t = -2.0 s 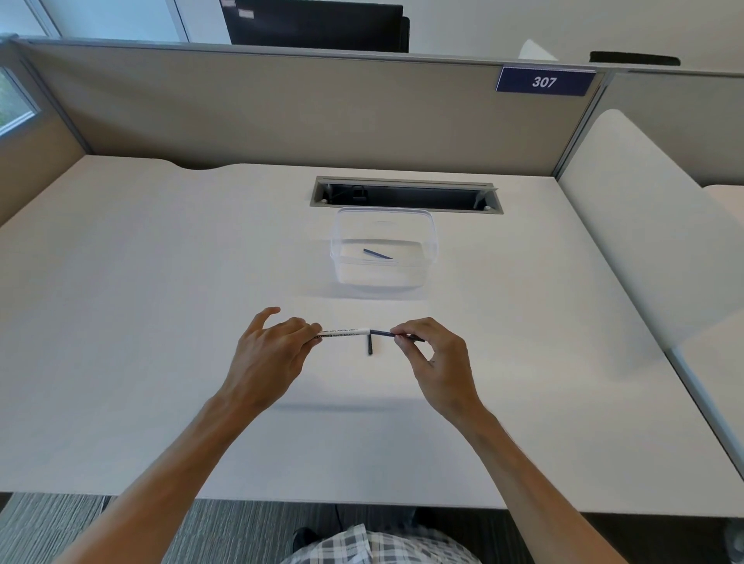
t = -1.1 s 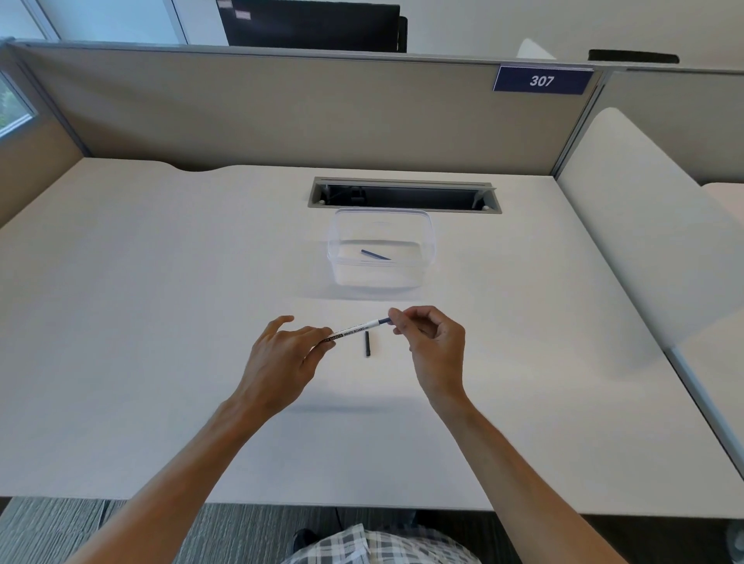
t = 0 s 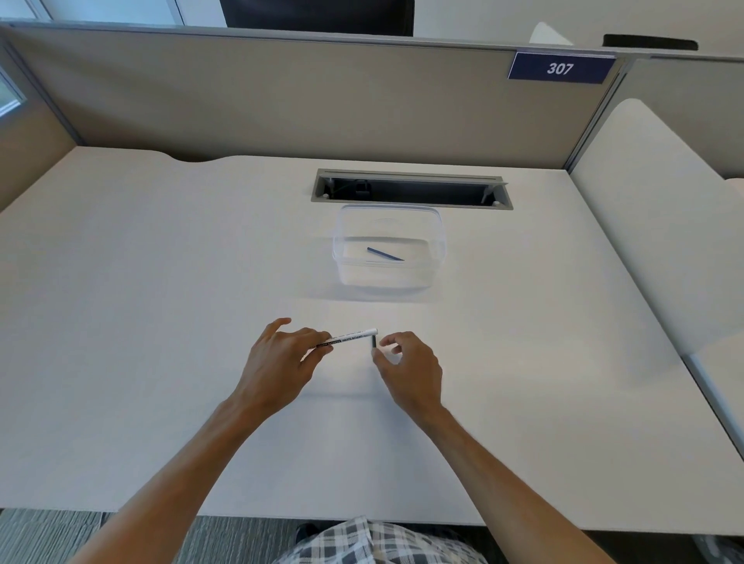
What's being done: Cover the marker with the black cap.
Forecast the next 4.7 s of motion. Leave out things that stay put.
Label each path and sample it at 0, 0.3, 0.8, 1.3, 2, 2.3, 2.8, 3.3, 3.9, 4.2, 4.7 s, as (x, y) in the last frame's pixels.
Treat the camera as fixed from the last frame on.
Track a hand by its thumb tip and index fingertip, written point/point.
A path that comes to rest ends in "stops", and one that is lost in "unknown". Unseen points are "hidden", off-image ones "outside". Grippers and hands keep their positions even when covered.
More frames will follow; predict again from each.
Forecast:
white whiteboard marker: (338, 340) (335, 340) (332, 337) (335, 330) (339, 334) (342, 332) (345, 331) (347, 327) stops
black marker end cap: (373, 342) (374, 345) (375, 331) (383, 324) (382, 331) (385, 325) stops
left hand: (324, 343)/(327, 340) (319, 345)/(321, 345) (315, 340)/(317, 339) (317, 333)/(319, 333) (321, 336)/(323, 334) (323, 334)/(325, 334) (325, 333)/(326, 332) (326, 328)/(328, 327) stops
right hand: (375, 349)/(380, 348) (373, 350)/(379, 352) (386, 338)/(385, 338) (398, 329)/(393, 329) (393, 328)/(388, 329) (391, 330)/(388, 322) (392, 325)/(387, 327) (393, 315)/(391, 326) (394, 320)/(390, 328) (394, 314)/(390, 328) (396, 320)/(393, 325)

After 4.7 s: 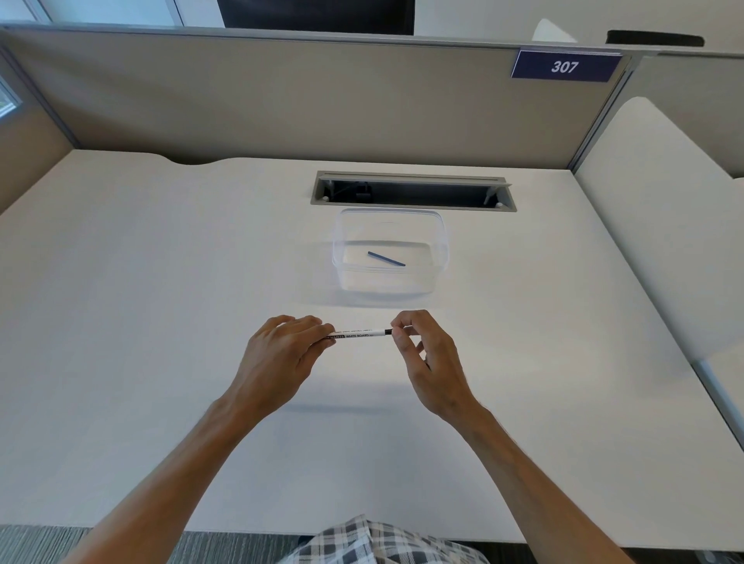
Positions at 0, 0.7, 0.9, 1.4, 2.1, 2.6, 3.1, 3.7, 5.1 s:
white whiteboard marker: (348, 334) (353, 332) (353, 333) (355, 331) (358, 332) (361, 329) (358, 323) (354, 318) (349, 323)
left hand: (327, 336)/(327, 338) (332, 334)/(333, 337) (330, 335)/(332, 337) (331, 331)/(335, 331) (336, 336)/(344, 332) (348, 331)/(347, 331) (340, 323)/(335, 325) (334, 320)/(330, 318) (331, 326)/(328, 331)
right hand: (398, 329)/(395, 335) (404, 320)/(398, 330) (401, 332)/(397, 329) (402, 323)/(395, 336) (403, 325)/(402, 335) (406, 313)/(413, 344) (398, 306)/(414, 345) (392, 303)/(404, 342) (392, 322)/(392, 332)

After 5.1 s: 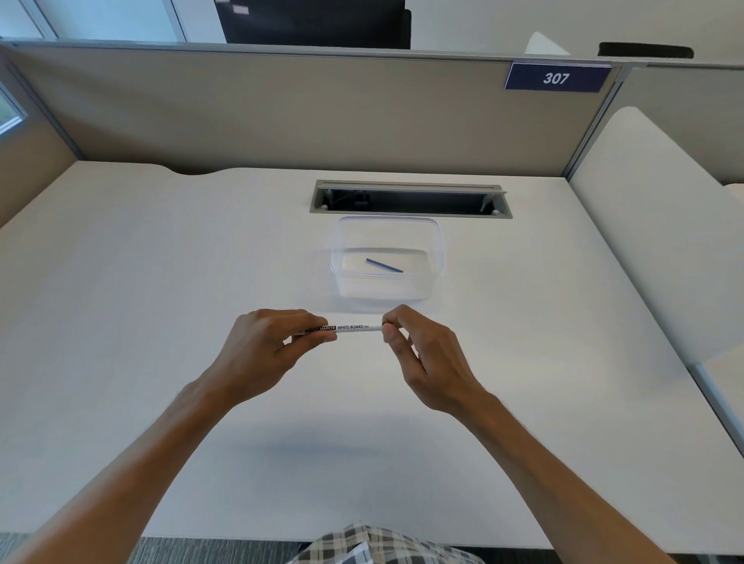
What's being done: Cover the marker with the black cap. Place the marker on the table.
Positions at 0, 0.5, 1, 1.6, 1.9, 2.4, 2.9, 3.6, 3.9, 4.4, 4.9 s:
white whiteboard marker: (346, 328) (348, 326) (347, 331) (351, 320) (350, 323) (350, 330) (354, 331) (354, 335) (354, 327) (348, 325) (364, 342)
left hand: (328, 331)/(326, 335) (330, 326)/(328, 331) (333, 336)/(331, 342) (333, 326)/(328, 328) (339, 332)/(333, 328) (335, 332)/(322, 335) (343, 330)/(325, 331) (341, 333)/(325, 336) (340, 327)/(325, 332) (353, 340)/(346, 350) (372, 359)/(361, 365)
right hand: (389, 326)/(388, 337) (391, 320)/(396, 349) (390, 326)/(393, 338) (390, 315)/(401, 348) (391, 313)/(398, 347) (391, 328)/(393, 342) (391, 319)/(404, 359) (391, 331)/(397, 358) (385, 318)/(394, 348) (364, 308)/(356, 310) (380, 298)/(357, 305)

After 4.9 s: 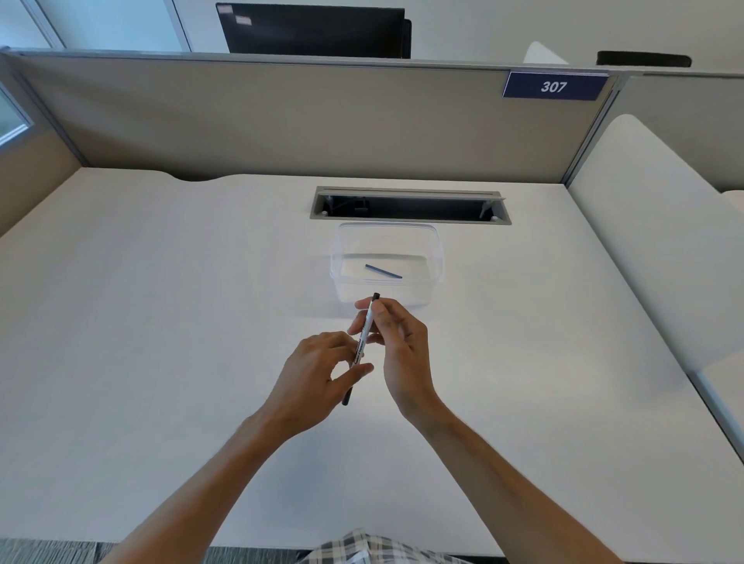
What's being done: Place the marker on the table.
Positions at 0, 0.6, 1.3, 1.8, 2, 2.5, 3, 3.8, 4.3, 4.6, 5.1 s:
white whiteboard marker: (362, 348) (372, 349) hidden hidden hidden hidden hidden (404, 351) (401, 347) (411, 348) (395, 364)
black marker end cap: (375, 297) (391, 304) hidden hidden hidden hidden hidden hidden (417, 320) (446, 346) (423, 396)
left hand: (370, 365)/(358, 372) (374, 369)/(355, 373) (316, 371)/(295, 339) stops
right hand: (377, 304)/(355, 311) (388, 299)/(382, 330) (406, 305)/(414, 331) (404, 314)/(408, 341) (403, 315)/(408, 341) (403, 317)/(407, 340) (402, 318)/(407, 343) (413, 321)/(416, 340) (415, 323)/(401, 335) (429, 339)/(421, 349) (404, 383)/(404, 380)

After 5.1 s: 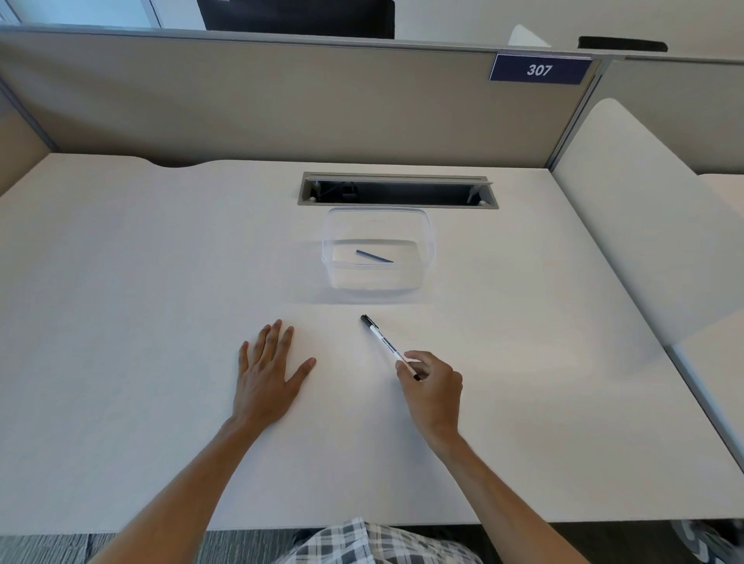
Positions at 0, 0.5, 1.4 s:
white whiteboard marker: (391, 347) (372, 357) (370, 359)
black marker end cap: (418, 377) (398, 387) (364, 404)
right hand: (400, 364)/(400, 361) (370, 374)/(384, 386) (369, 361)/(381, 374)

